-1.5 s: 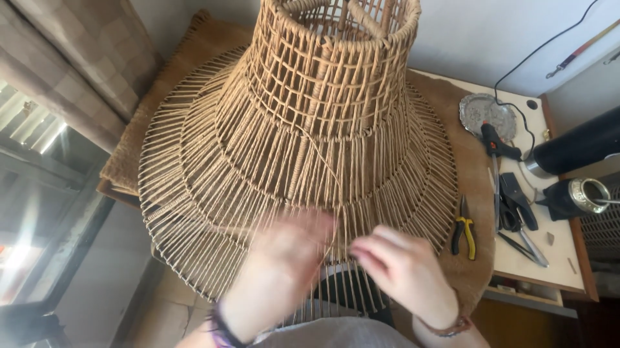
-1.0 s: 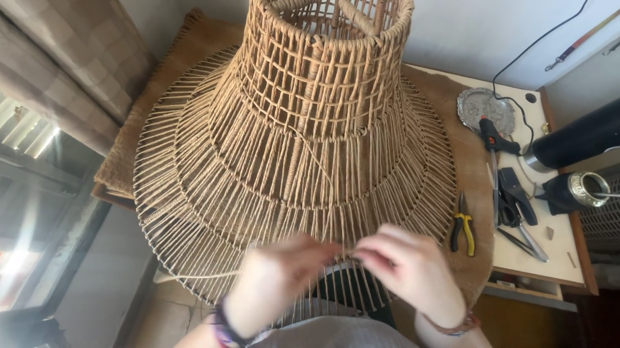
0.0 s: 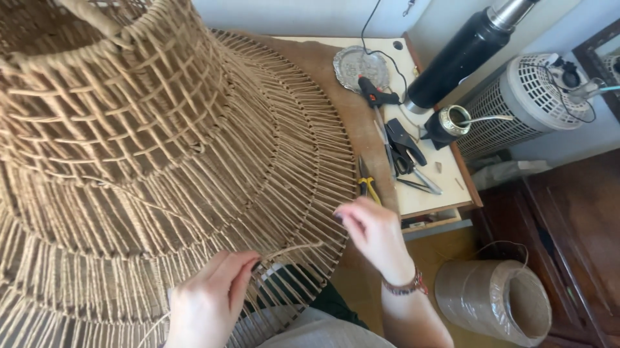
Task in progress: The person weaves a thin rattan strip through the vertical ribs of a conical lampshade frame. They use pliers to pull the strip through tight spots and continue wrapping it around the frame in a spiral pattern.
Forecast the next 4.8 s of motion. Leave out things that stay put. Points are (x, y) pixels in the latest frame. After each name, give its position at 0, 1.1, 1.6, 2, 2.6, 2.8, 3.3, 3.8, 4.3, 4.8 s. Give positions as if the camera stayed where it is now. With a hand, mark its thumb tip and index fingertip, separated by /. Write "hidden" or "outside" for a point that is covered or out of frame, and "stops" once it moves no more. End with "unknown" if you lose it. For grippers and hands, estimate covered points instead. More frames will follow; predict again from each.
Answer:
woven rattan lampshade: (136, 179) (136, 179) (136, 179) (136, 179) (136, 179) (124, 166) (120, 180) stops
yellow and black pliers: (365, 183) (320, 190) (237, 239) (241, 225) (263, 189) (321, 185) (277, 195) (270, 185) (325, 170) (268, 174)
thin rattan strip: (281, 251) (112, 222) (123, 225) (132, 212) (137, 175) (171, 160) (147, 195) (116, 199) (206, 164) (111, 200)
left hand: (252, 263)/(257, 257) (119, 228)/(109, 229) (148, 223)/(140, 226) (141, 216)/(133, 212) (139, 152)/(93, 72) (129, 90)/(123, 29) (186, 189)/(175, 194) (179, 187)/(162, 182) (199, 129)/(174, 92) (177, 195)/(170, 203)
right hand: (343, 215)/(339, 215) (325, 223)/(305, 211) (257, 272)/(229, 271) (266, 258)/(242, 259) (286, 208)/(284, 192) (325, 201)/(326, 182) (304, 219)/(275, 224) (303, 203)/(284, 216) (337, 181)/(329, 163) (300, 187)/(277, 206)

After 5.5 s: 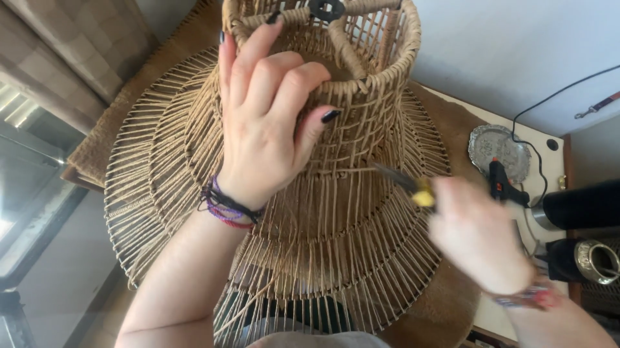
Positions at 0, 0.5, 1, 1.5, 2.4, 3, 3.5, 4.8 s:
woven rattan lampshade: (289, 164) (287, 164) (293, 159) (293, 144) (289, 138) (290, 142) (296, 145) (288, 153)
yellow and black pliers: (422, 196) (458, 211) (448, 264) (459, 257) (451, 256) stops
thin rattan strip: (351, 170) (389, 180) (374, 167) (374, 167) (325, 157) (346, 171) (336, 160) (384, 176)
left hand: (327, 115)/(325, 79) (335, 194)/(357, 171) (348, 72)/(308, 78) (349, 25)/(306, 53) (327, 51)/(312, 64) (335, 54)/(319, 64) (319, 152)/(307, 137) (294, 89)/(344, 65)
right hand: (437, 200)/(430, 192) (459, 227)/(456, 199) (439, 270)/(456, 279) (444, 259)/(467, 272) (368, 185)/(358, 197) (365, 195)/(380, 176) (347, 178)/(356, 175) (434, 196)/(440, 201)

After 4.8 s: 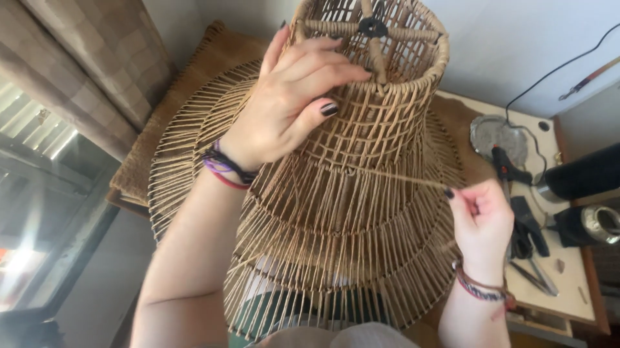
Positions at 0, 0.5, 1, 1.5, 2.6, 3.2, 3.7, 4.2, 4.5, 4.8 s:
thin rattan strip: (395, 177) (345, 167) (358, 168) (356, 169) (343, 159) (382, 184) (380, 185) (385, 181) (361, 175) (359, 174)
left hand: (327, 104)/(363, 79) (267, 157)/(265, 140) (324, 161)/(325, 159) (321, 159)/(316, 160) (260, 160)/(263, 146) (340, 102)/(372, 83) (335, 93)/(368, 82) (336, 94)/(366, 82) (341, 99)/(368, 82) (340, 98)/(369, 82)
right hand: (445, 191)/(451, 196) (392, 191)/(393, 189) (382, 187)/(386, 181) (373, 180)/(383, 183) (364, 186)/(362, 182) (430, 196)/(418, 198) (428, 204)/(419, 203) (431, 204)/(423, 207) (381, 186)/(380, 196) (388, 188)/(385, 185)

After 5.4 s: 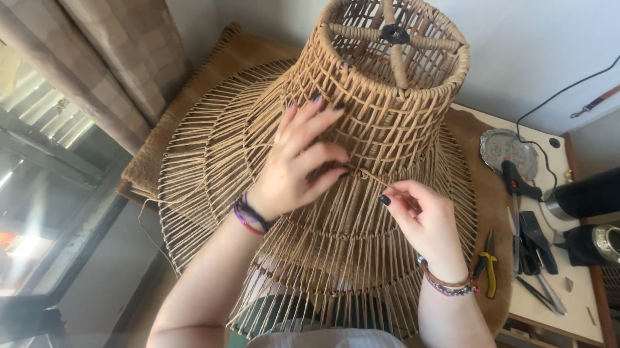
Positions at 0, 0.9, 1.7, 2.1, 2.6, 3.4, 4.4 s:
thin rattan strip: (370, 176) (338, 163) (347, 162) (382, 180) (389, 186) (365, 178) (386, 186)
left hand: (347, 160)/(347, 152) (175, 224)/(173, 233) (369, 242)/(362, 202) (361, 234)/(360, 200) (368, 236)/(358, 190) stops
right hand: (391, 201)/(386, 194) (365, 181)/(372, 191) (378, 192)/(373, 183) (437, 219)/(437, 223) (450, 210)/(463, 205) (398, 193)/(397, 202) (433, 217)/(431, 227)

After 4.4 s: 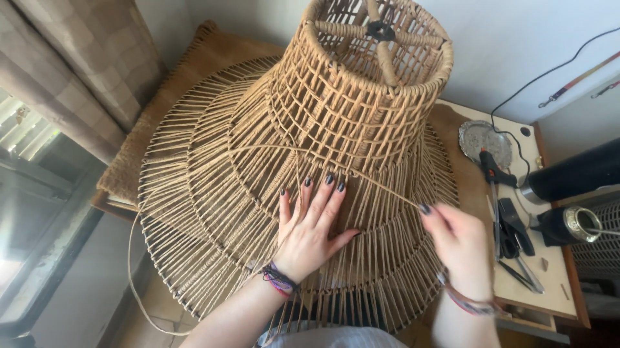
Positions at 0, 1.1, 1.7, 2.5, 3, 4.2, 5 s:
thin rattan strip: (373, 183) (370, 183) (345, 170) (372, 182) (372, 180) (371, 179) (333, 170)
left hand: (357, 234)/(342, 189) (356, 236)/(339, 193) (350, 232)/(338, 193) (349, 234)/(334, 196) (346, 232)/(334, 194) (275, 191)/(259, 136) (261, 209)/(271, 194)
right hand: (419, 211)/(417, 220) (408, 208)/(401, 206) (376, 189)/(370, 187) (429, 212)/(418, 209) (423, 205)/(411, 205) (432, 196)/(438, 209) (352, 175)/(370, 202)

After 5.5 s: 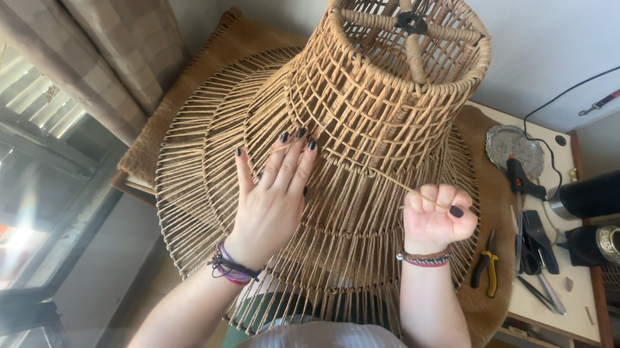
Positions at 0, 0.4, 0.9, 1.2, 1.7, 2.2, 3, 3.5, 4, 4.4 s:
woven rattan lampshade: (334, 159) (334, 159) (334, 159) (334, 159) (334, 159) (334, 159) (334, 159) (334, 159) (343, 142) (347, 133)
thin rattan strip: (389, 180) (379, 172) (413, 192) (407, 186) (379, 167) (375, 167) (388, 169) (385, 165) (391, 158) (380, 154)
left hand: (300, 191)/(312, 150) (334, 226)/(332, 203) (333, 224)/(324, 218) (329, 230)/(327, 215) (323, 161)/(320, 124) (323, 160)/(323, 130) (345, 189)/(319, 139) (341, 184)/(321, 124) (441, 39)/(398, 61) outside/(374, 5)
right hand: (452, 207)/(453, 212) (388, 204)/(384, 187) (482, 219)/(480, 244) (463, 213)/(450, 213) (392, 166)/(408, 187) (387, 174)/(408, 201) (401, 169)/(428, 198) (392, 167)/(422, 193) (417, 167)/(415, 174) (425, 186)/(415, 190)

